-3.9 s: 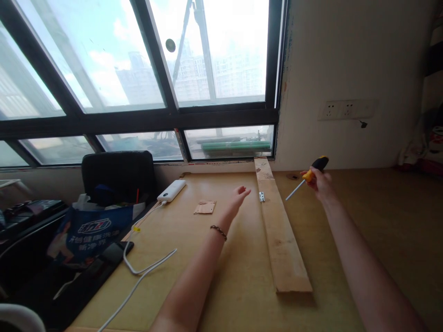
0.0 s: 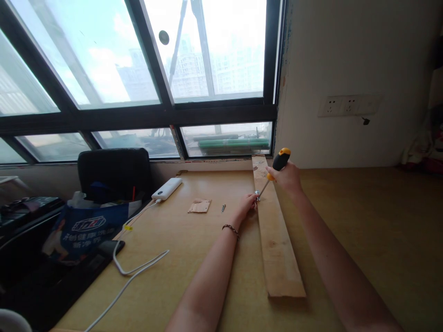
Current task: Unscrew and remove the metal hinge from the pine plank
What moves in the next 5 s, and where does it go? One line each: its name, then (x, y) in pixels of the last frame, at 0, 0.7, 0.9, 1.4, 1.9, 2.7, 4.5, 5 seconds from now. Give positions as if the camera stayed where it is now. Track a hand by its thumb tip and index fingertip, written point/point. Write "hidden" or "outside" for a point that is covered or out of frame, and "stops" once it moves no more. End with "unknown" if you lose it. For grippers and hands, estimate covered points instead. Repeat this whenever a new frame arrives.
black and yellow screwdriver: (274, 169) (287, 169) (296, 192) (296, 204) (290, 201) stops
left hand: (260, 195)/(257, 202) (259, 195)/(257, 202) (260, 195)/(257, 202) (259, 195)/(257, 202) (260, 194)/(258, 202) (260, 194)/(257, 199) (259, 193)/(259, 191) (259, 192)/(259, 190)
right hand: (267, 167)/(276, 167) (286, 164)/(290, 168) (291, 187)/(296, 188) (292, 202)/(295, 199) (278, 183)/(281, 185) (268, 198)/(262, 198) stops

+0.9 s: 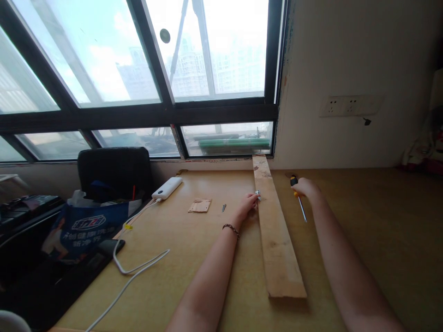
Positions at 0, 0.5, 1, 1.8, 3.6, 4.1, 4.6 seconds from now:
black and yellow screwdriver: (298, 193) (298, 205) (292, 201) stops
left hand: (260, 195)/(257, 202) (260, 195)/(257, 202) (260, 194)/(258, 202) (260, 194)/(257, 199) (259, 193)/(260, 191) stops
right hand: (292, 187)/(296, 188) (293, 202)/(296, 199) (279, 183)/(282, 185) (269, 198)/(262, 198) stops

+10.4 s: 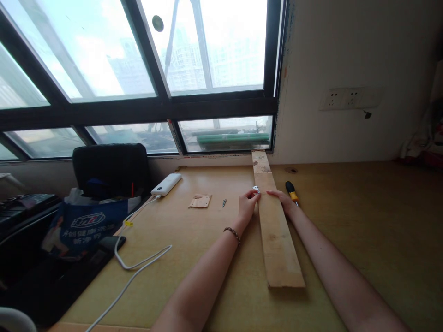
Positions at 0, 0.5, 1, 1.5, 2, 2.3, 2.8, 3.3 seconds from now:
metal hinge: (256, 189) (257, 190) (249, 188) (240, 187) (205, 197) (206, 197) (204, 198) hidden
left hand: (260, 194)/(260, 193) (259, 192)/(259, 190) (257, 190)/(257, 192) (236, 177)/(234, 181) (208, 193)/(206, 194) (209, 195)/(206, 195) (208, 194)/(203, 196) (217, 207)/(215, 207)

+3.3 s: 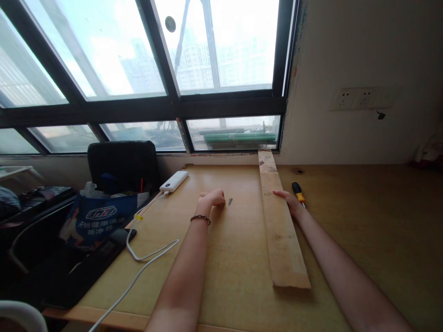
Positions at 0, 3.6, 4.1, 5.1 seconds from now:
left hand: (223, 205)/(221, 205) (213, 187)/(209, 188) (207, 187)/(207, 185) (206, 194)/(205, 192)

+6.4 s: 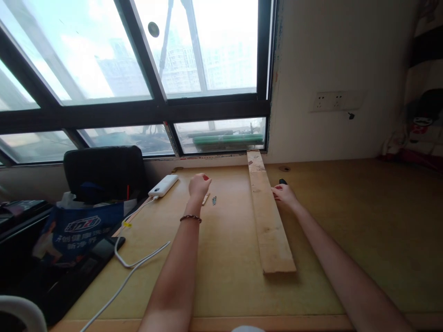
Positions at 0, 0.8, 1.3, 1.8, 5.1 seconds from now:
black and yellow screwdriver: (283, 184) (273, 177) (219, 174) (181, 194) hidden
long pine plank: (267, 211) (267, 211) (267, 211) (267, 211) (193, 204)
left hand: (209, 180)/(206, 181) (261, 190)/(277, 180) (223, 181)/(215, 176) (187, 196)/(182, 196) (186, 192)/(188, 197)
right hand: (270, 189)/(269, 189) (287, 196)/(289, 201) (302, 187)/(293, 193) (294, 192)/(288, 198) (274, 202)/(267, 207)

